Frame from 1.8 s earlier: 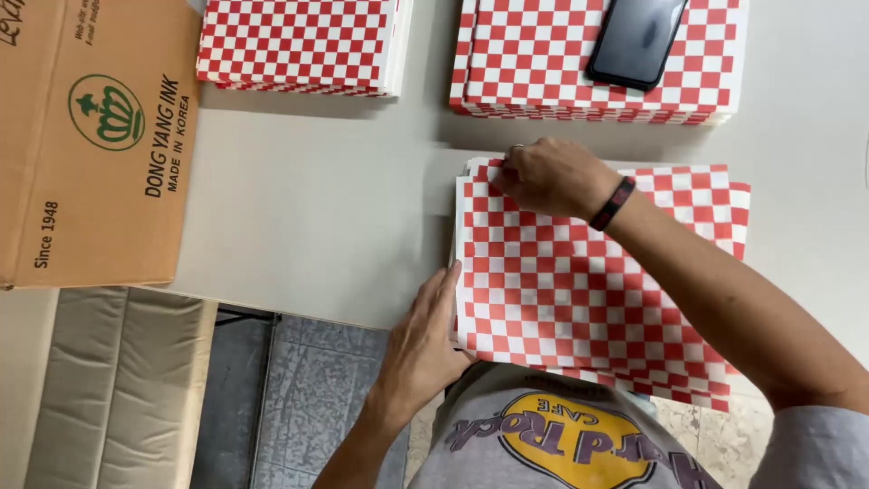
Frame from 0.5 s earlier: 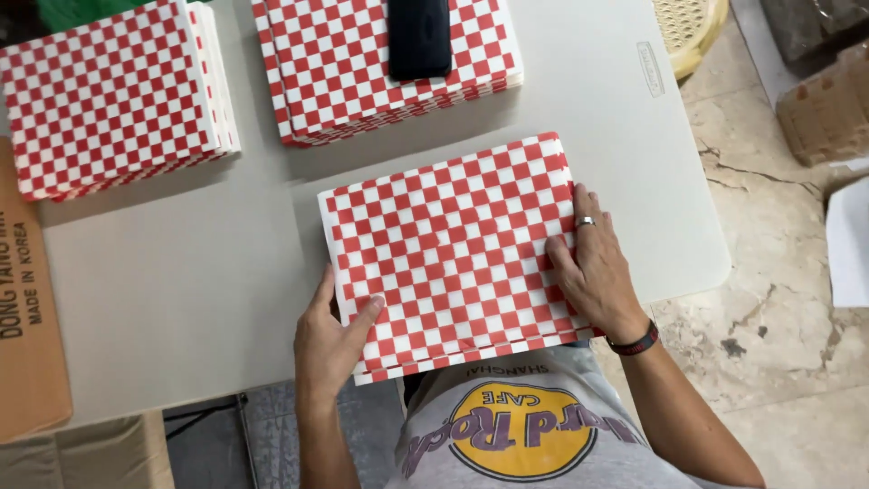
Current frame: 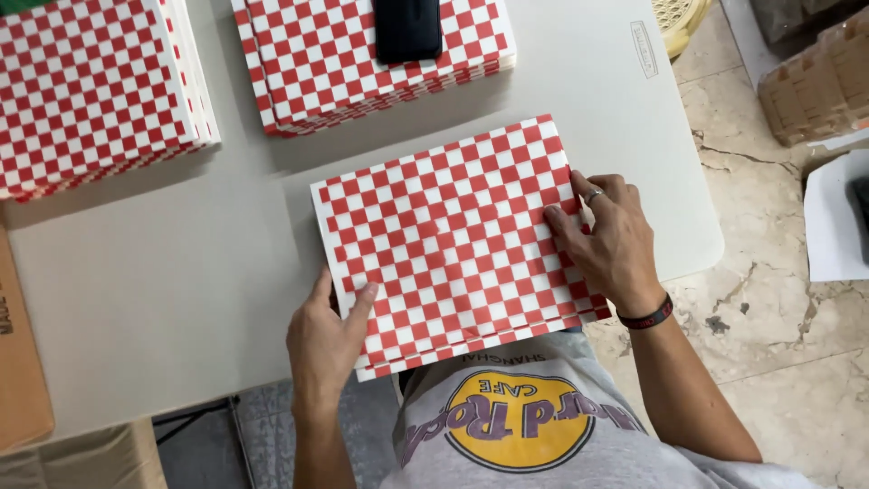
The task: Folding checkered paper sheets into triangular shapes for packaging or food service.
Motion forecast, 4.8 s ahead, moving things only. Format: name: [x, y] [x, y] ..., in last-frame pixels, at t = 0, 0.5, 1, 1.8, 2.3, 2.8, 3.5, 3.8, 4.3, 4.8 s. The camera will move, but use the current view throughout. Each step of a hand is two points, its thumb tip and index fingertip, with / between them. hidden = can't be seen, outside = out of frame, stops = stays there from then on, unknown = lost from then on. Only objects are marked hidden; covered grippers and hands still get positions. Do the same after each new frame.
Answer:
bundle of red-and-white checkered paper sheets: [455, 244] [451, 252] [462, 226] [458, 222] [453, 223] [460, 240] [464, 244] [458, 236] [455, 226] [457, 193]
left hand: [373, 287]/[350, 282] [371, 289]/[329, 263] [415, 295]/[375, 268] [495, 317]/[484, 311] [486, 324]/[481, 317] [506, 153]/[503, 114] [431, 172]/[387, 104] [314, 253]/[331, 231] [336, 277]/[327, 251] [346, 246]/[347, 225]
right hand: [551, 211]/[576, 173] [561, 216]/[553, 170] [538, 190]/[537, 171] [572, 190]/[557, 168] [568, 187]/[558, 163] [556, 206]/[565, 170] [534, 194]/[530, 196] [566, 186]/[575, 206] [577, 228]/[579, 183] [565, 197]/[563, 175]

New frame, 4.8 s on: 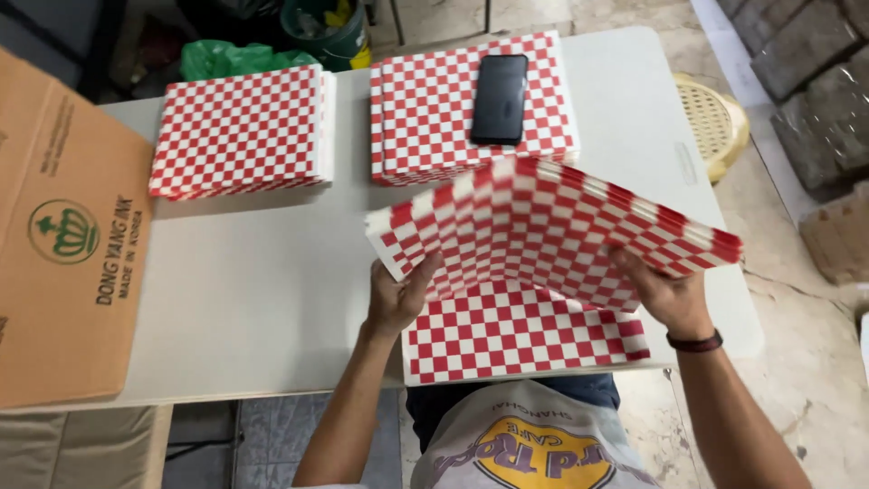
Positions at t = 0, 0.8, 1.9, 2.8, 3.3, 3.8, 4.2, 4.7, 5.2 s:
bundle of red-and-white checkered paper sheets: [530, 238] [533, 302] [516, 322] [544, 320] [523, 319] [515, 317] [504, 327] [508, 322] [513, 308]
left hand: [435, 262]/[438, 248] [469, 298]/[459, 322] [443, 309]/[440, 300] [431, 327]/[468, 293] [448, 288]/[435, 304] [445, 294]/[431, 303] [438, 288]/[431, 296] [434, 287]/[435, 296] [442, 301]/[434, 300]
right hand: [619, 258]/[618, 241] [629, 314]/[619, 304] [633, 317]/[603, 282] [596, 268]/[599, 273] [603, 290]/[590, 262] [589, 275]/[581, 270] [596, 288]/[547, 259] [588, 253]/[569, 225] [588, 250]/[588, 230]

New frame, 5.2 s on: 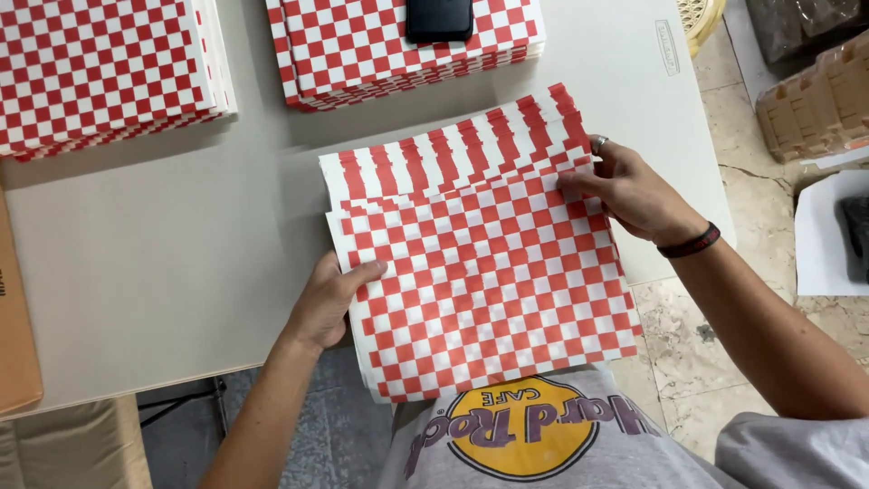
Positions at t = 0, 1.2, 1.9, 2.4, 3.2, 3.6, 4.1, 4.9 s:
bundle of red-and-white checkered paper sheets: [478, 251] [480, 250] [473, 273] [493, 276] [477, 296] [494, 277] [504, 264] [470, 252]
left hand: [395, 257]/[387, 251] [387, 249]/[382, 241] [391, 246]/[384, 239] [376, 303]/[431, 279] [382, 258]/[386, 254] [387, 308]/[434, 262] [400, 295]/[392, 251] [391, 264]/[378, 247]
right hand: [560, 174]/[558, 146] [562, 161]/[553, 158] [554, 236]/[511, 202] [564, 200]/[563, 202] [567, 258]/[520, 228] [555, 221]/[560, 212] [548, 210]/[554, 197] [552, 204]/[561, 194]

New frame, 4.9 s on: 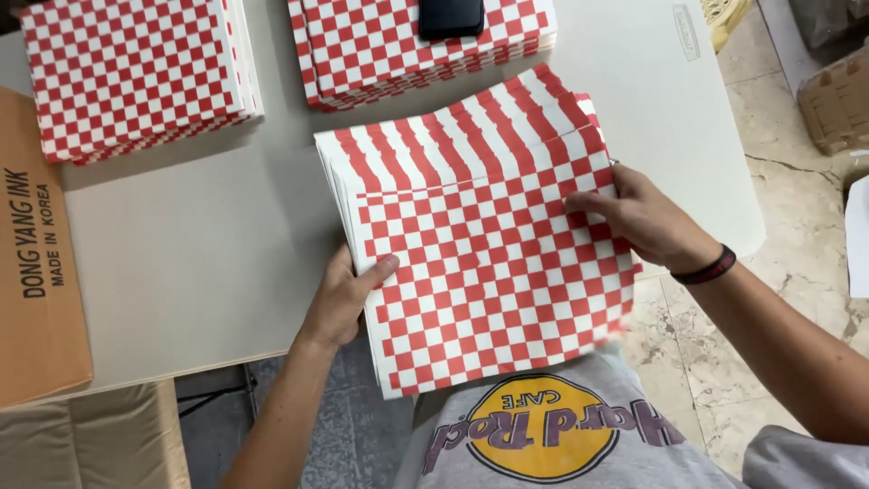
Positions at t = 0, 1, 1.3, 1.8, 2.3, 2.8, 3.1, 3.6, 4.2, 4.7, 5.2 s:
bundle of red-and-white checkered paper sheets: [482, 242] [495, 256] [511, 132] [476, 182] [510, 223] [507, 212] [494, 219] [494, 235] [500, 217] [505, 211] [500, 191]
left hand: [404, 253]/[393, 239] [409, 282]/[407, 279] [362, 251]/[341, 205] [386, 234]/[349, 182] [368, 251]/[379, 234] [443, 199]/[421, 123] [437, 167]/[442, 151] [431, 196]/[422, 188] [432, 209]/[431, 191] [441, 208]/[433, 161] [430, 201]/[417, 154]
right hand: [564, 193]/[574, 184] [588, 232]/[583, 238] [634, 169]/[633, 146] [569, 182]/[565, 151] [575, 171]/[567, 175] [549, 160]/[547, 154] [564, 85]/[556, 103] [545, 164]/[556, 160] [536, 158]/[555, 151] [533, 146]/[535, 139] [537, 145]/[545, 142]

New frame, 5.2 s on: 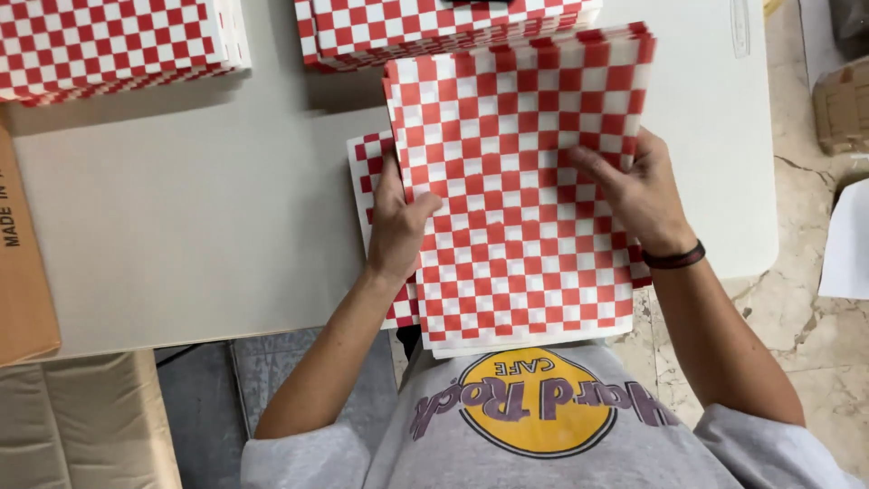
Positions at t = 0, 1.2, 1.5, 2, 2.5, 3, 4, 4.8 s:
bundle of red-and-white checkered paper sheets: [519, 197] [523, 218] [525, 219] [527, 227] [525, 235] [539, 239] [522, 265] [541, 263]
left hand: [442, 201]/[432, 146] [354, 62]/[428, 67] [383, 51]/[433, 72] [424, 77]/[437, 80] [454, 182]/[429, 177] [458, 217]/[493, 177] [446, 201]/[450, 178] [455, 235]/[511, 193]
right hand: [565, 150]/[574, 146] [587, 141]/[593, 139] [580, 146]/[586, 141] [583, 139]/[589, 140] [597, 150]/[588, 149] [567, 163]/[577, 165] [602, 217]/[545, 185] [579, 194]/[572, 171]

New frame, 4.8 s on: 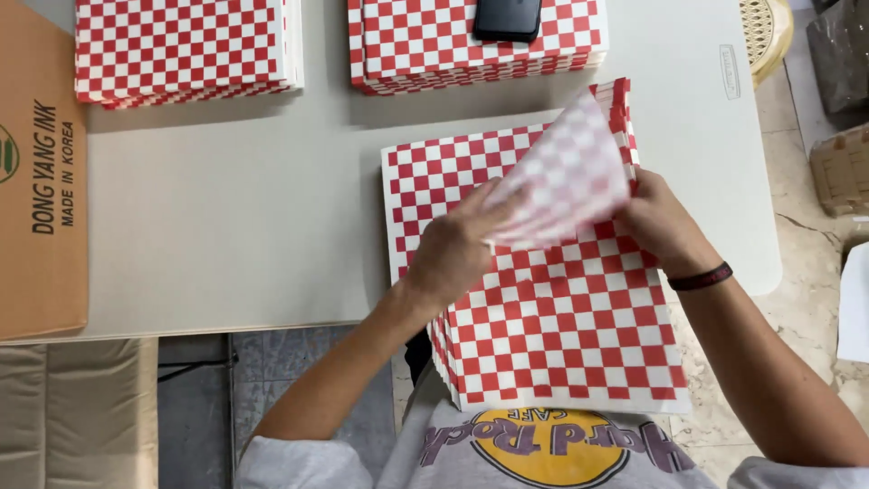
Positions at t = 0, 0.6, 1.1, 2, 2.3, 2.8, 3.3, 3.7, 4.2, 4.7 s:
bundle of red-and-white checkered paper sheets: [557, 265] [557, 265] [560, 255] [561, 270] [533, 264] [544, 247] [539, 221] [596, 115] [574, 142] [667, 78]
left hand: [477, 232]/[531, 191] [488, 239]/[533, 201] [484, 223]/[493, 205] [500, 242]/[540, 225] [458, 207]/[458, 194] [468, 214]/[467, 201] [470, 226]/[466, 201] [462, 189]/[465, 165] [485, 214]/[472, 160] [493, 126]/[467, 114]
right hand: [593, 204]/[586, 186] [589, 205]/[588, 181] [593, 199]/[595, 176] [596, 200]/[589, 166] [604, 208]/[577, 157] [585, 194]/[587, 179] [600, 200]/[600, 170] [772, 159]/outside [637, 186]/[663, 138] [733, 147]/[754, 114]

